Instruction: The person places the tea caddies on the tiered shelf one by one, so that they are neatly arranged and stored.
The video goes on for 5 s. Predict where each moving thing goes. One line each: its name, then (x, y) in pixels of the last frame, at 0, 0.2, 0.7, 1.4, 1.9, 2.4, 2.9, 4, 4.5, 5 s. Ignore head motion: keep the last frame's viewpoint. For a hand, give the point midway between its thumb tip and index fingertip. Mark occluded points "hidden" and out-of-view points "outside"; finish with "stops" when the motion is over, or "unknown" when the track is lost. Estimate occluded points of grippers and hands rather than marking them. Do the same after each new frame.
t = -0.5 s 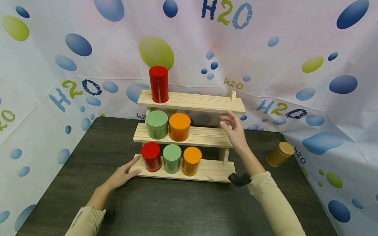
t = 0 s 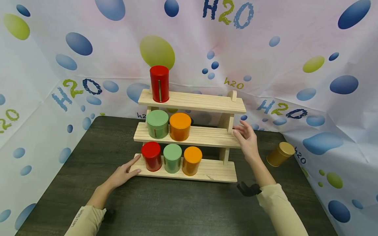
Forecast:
gold cylindrical tea caddy: (281, 154) (281, 154) (281, 154) (281, 154) (281, 154) (281, 154) (280, 154) (281, 148) (284, 127) (268, 103)
right hand: (237, 125) (242, 130) (253, 142) (273, 151) (285, 155) (289, 154) (288, 151) (287, 144) (292, 123) (274, 98)

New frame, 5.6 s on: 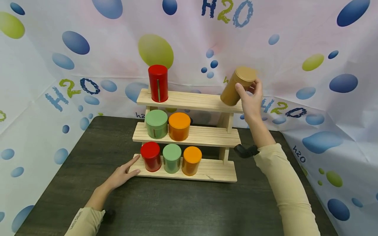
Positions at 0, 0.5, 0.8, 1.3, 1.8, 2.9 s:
gold cylindrical tea caddy: (238, 86) (213, 86) (200, 86) (184, 85) (178, 85) (177, 85)
right hand: (243, 80) (217, 80) (204, 78) (187, 77) (180, 78) (194, 88)

